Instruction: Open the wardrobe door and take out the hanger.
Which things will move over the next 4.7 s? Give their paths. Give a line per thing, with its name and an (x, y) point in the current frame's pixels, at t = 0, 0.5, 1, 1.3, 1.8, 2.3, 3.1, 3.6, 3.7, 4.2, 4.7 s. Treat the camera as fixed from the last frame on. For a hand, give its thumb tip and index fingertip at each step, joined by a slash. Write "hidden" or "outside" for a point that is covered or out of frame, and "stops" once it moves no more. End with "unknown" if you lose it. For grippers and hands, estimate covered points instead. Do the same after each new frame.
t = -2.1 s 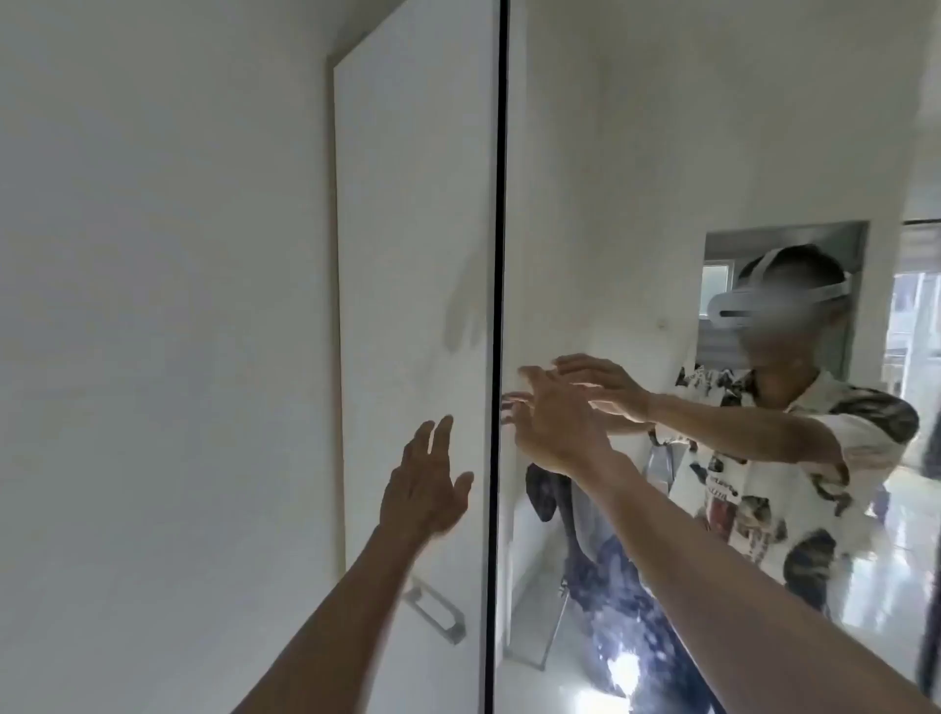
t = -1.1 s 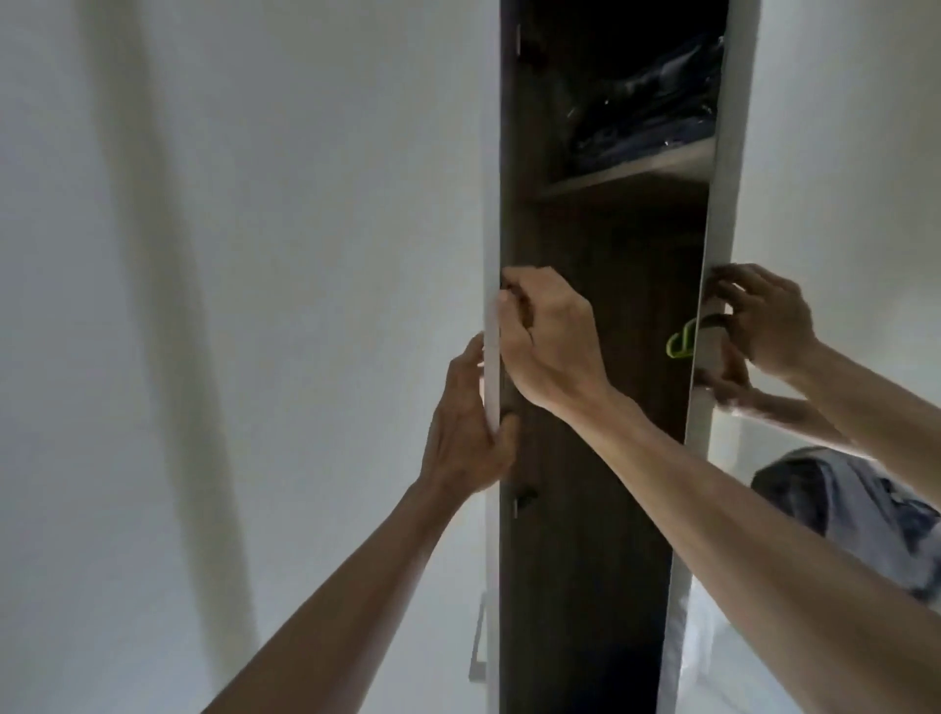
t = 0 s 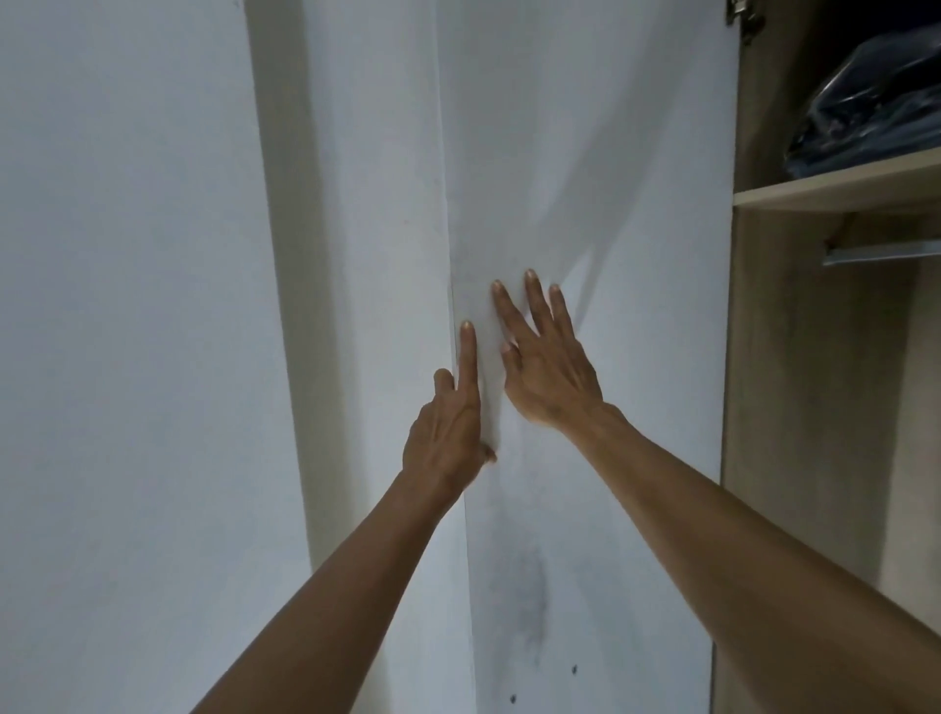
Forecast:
white wardrobe door: (600, 353) (591, 372) stops
left hand: (491, 456)/(466, 326) (525, 426)/(490, 330) outside outside unknown
right hand: (512, 338)/(505, 278) (556, 336)/(550, 286) outside outside unknown

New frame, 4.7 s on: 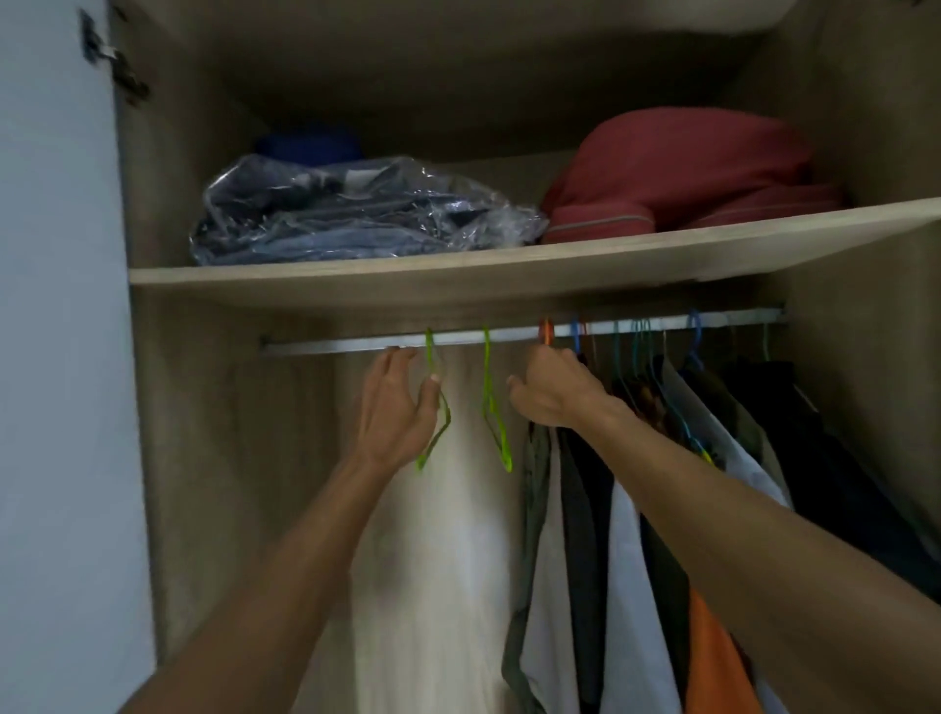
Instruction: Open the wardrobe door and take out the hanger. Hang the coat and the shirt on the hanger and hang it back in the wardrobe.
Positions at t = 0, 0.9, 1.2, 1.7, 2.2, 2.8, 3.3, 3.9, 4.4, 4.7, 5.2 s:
green plastic hanger: (496, 412) (500, 422) (495, 414) (498, 454) (485, 637) hidden hidden hidden hidden hidden hidden
left hand: (432, 379)/(410, 359) (412, 333)/(408, 314) (413, 335)/(409, 316) (410, 346)/(405, 320) (355, 614)/(344, 609) unknown
right hand: (514, 380)/(529, 379) (480, 376)/(491, 370) (481, 361)/(489, 357) (479, 396)/(493, 399) (453, 577)/(467, 598) unknown

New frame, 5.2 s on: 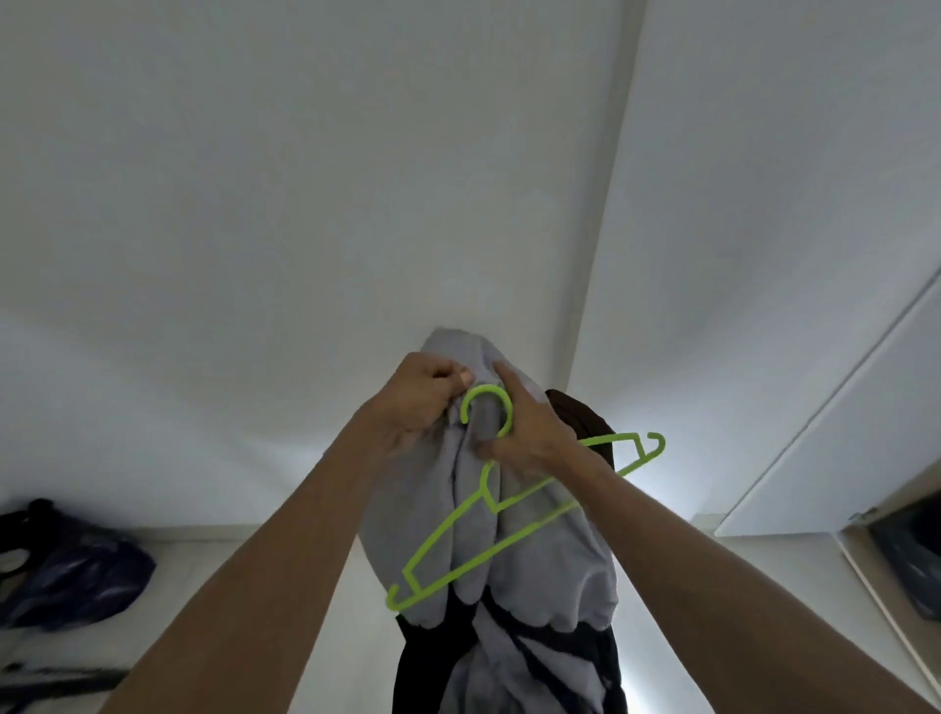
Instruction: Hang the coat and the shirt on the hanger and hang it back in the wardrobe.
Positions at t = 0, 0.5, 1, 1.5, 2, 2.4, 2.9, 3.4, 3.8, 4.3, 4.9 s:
green plastic hanger: (518, 501) outside hidden hidden hidden hidden outside hidden hidden hidden hidden
grey and navy jacket: (493, 508) (555, 592) outside outside outside outside outside outside outside outside outside
left hand: (465, 378)/(470, 397) (474, 587)/(415, 464) outside unknown
right hand: (472, 445)/(490, 366) (771, 539)/(734, 504) unknown

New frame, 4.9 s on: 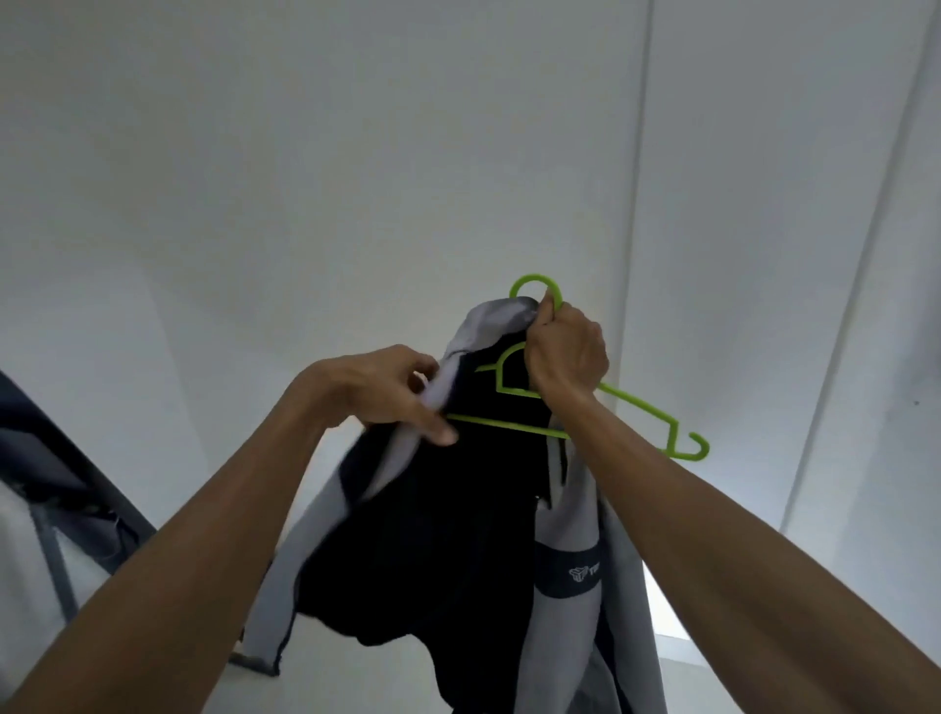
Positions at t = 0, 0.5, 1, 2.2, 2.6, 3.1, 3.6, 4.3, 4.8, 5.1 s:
green plastic hanger: (537, 395) (495, 391) (529, 404) (518, 265) (538, 344) (520, 353) (531, 363) (586, 358) (550, 347) (523, 343)
grey and navy jacket: (470, 523) (455, 530) (451, 525) (527, 494) (521, 495) (508, 507) (528, 508) (529, 501) (518, 503) (513, 491)
left hand: (446, 423)/(436, 395) (428, 320)/(399, 383) (470, 316)/(415, 360) (487, 322)/(473, 346) (484, 312)/(480, 332) (492, 329)/(473, 342) (484, 314)/(477, 337) (411, 327)/(378, 377) (485, 336)/(476, 363) (458, 329)/(441, 359)
right hand: (557, 291)/(549, 324) (498, 311)/(502, 349) (570, 426)/(565, 413) (502, 335)/(514, 357) (527, 232)/(533, 235) (510, 219)/(511, 225) (510, 232)/(507, 236) (578, 226)/(569, 210) (532, 208)/(526, 194) (577, 263)/(558, 246)

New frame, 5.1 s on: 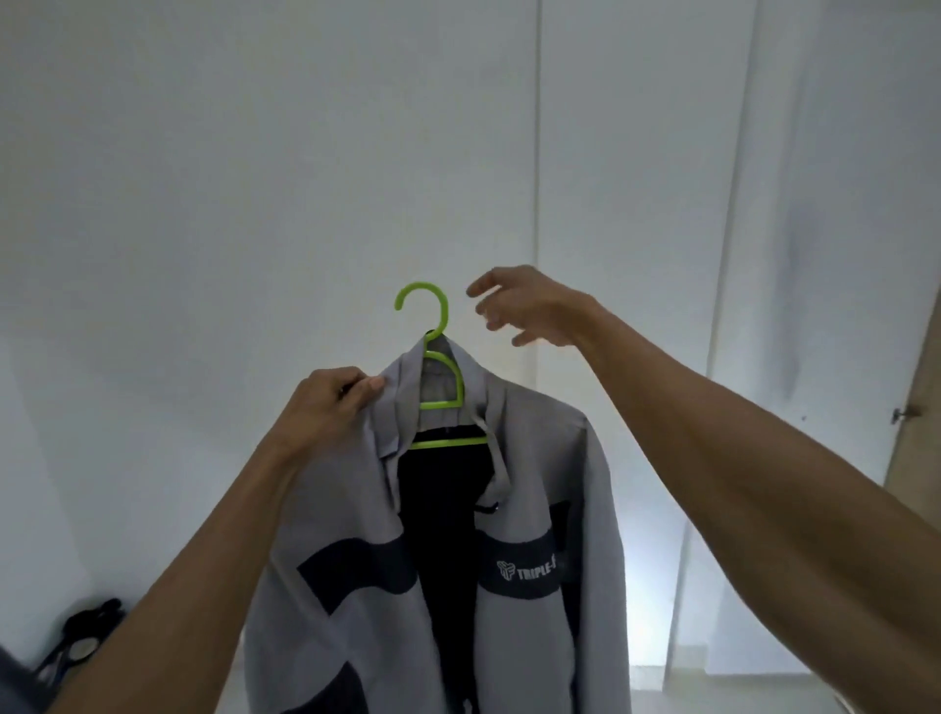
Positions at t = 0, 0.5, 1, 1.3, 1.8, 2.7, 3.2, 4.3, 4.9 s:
green plastic hanger: (441, 390) (393, 392) (414, 386) (448, 367) (524, 360) (886, 391) outside outside outside
grey and navy jacket: (438, 537) (406, 537) (419, 523) (440, 516) (506, 512) (862, 526) outside outside outside
left hand: (378, 380)/(361, 411) (335, 382)/(335, 401) (360, 369)/(359, 395) (366, 366)/(340, 398) (458, 354)/(456, 370) (810, 370)/(796, 387) outside/(923, 353) outside outside
right hand: (487, 316)/(469, 300) (568, 433)/(538, 410) (483, 385)/(498, 397) (524, 360)/(534, 376) (603, 359)/(619, 378) outside outside outside outside

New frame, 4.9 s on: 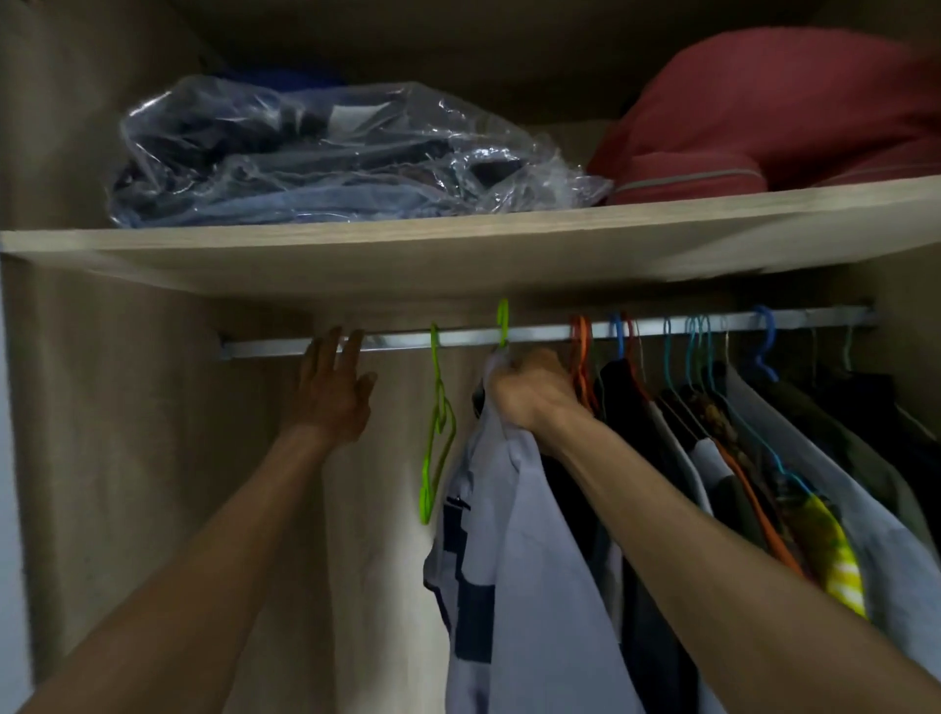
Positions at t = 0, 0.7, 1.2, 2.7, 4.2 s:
green plastic hanger: (503, 331) (482, 335) (476, 347) hidden hidden
grey and navy jacket: (518, 559) (470, 545) (471, 552) hidden hidden
left hand: (368, 374)/(353, 336) (380, 343)/(379, 315) (379, 342)/(378, 316) unknown
right hand: (496, 353)/(496, 382) (458, 374)/(488, 354) (414, 405)/(425, 401) unknown

